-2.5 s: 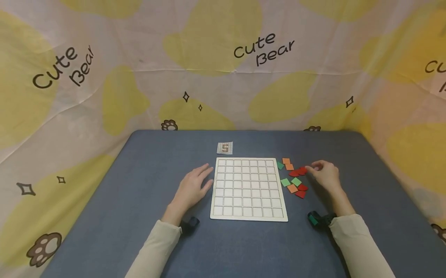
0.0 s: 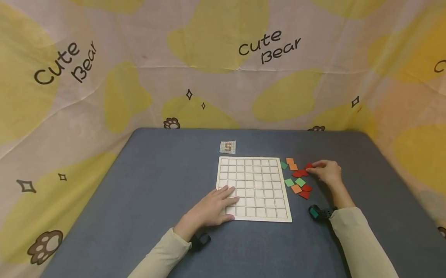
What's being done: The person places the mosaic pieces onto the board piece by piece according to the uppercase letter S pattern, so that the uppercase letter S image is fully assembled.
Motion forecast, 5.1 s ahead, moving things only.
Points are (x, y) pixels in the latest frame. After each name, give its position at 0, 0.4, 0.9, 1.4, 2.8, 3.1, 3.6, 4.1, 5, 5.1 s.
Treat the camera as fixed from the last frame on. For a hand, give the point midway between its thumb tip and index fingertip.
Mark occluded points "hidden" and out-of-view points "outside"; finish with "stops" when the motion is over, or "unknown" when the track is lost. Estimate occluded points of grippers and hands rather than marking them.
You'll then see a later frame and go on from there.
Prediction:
red quarter-circle mosaic piece: (309, 166) (311, 165) (303, 162) (294, 162) (269, 165) (264, 165) (259, 169) stops
right hand: (308, 168) (309, 167) (302, 164) (292, 162) (269, 167) (265, 167) (258, 169) stops

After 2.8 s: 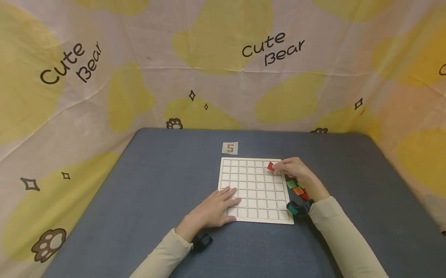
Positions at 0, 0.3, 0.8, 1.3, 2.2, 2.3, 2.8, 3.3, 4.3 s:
red quarter-circle mosaic piece: (271, 166) (266, 166) (261, 170) stops
right hand: (271, 168) (267, 169) (260, 170) (259, 171) (258, 170) (259, 170) (261, 169) (267, 169) (287, 163)

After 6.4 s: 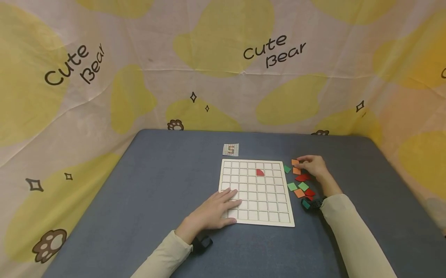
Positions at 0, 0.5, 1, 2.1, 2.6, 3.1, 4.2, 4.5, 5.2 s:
orange square mosaic piece: (295, 163) (295, 163) (289, 163) (277, 165) (271, 166) (266, 167) (254, 169) stops
right hand: (294, 163) (294, 163) (289, 163) (275, 166) (269, 167) (264, 168) (252, 170) stops

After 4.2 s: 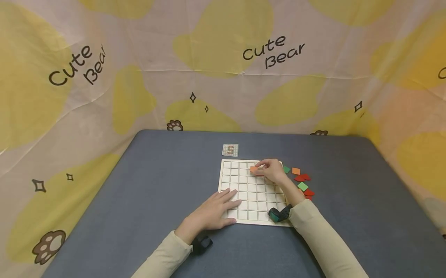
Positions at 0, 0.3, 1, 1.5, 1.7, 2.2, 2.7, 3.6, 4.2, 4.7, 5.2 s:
right hand: (252, 169) (250, 171) (250, 172) (250, 172) (250, 171) (254, 169) (264, 170) (282, 176) (295, 184) (303, 192) (308, 198)

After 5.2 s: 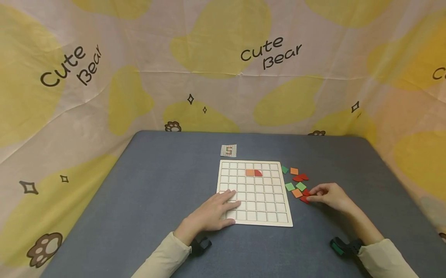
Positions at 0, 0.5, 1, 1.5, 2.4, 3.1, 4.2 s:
red quarter-circle mosaic piece: (305, 199) (305, 199) (305, 198) (304, 195) (292, 189) (279, 184) (265, 178)
right hand: (306, 199) (307, 203) (306, 202) (304, 199) (292, 192) (280, 186) (265, 180)

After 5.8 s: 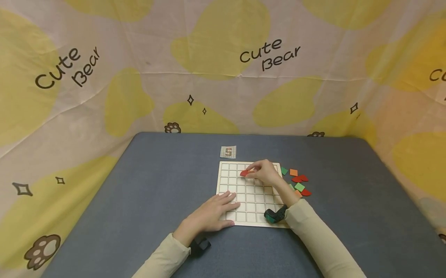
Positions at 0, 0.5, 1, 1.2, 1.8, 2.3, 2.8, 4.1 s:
right hand: (243, 173) (241, 173) (240, 173) (240, 173) (241, 173) (244, 175) (252, 178) (288, 183)

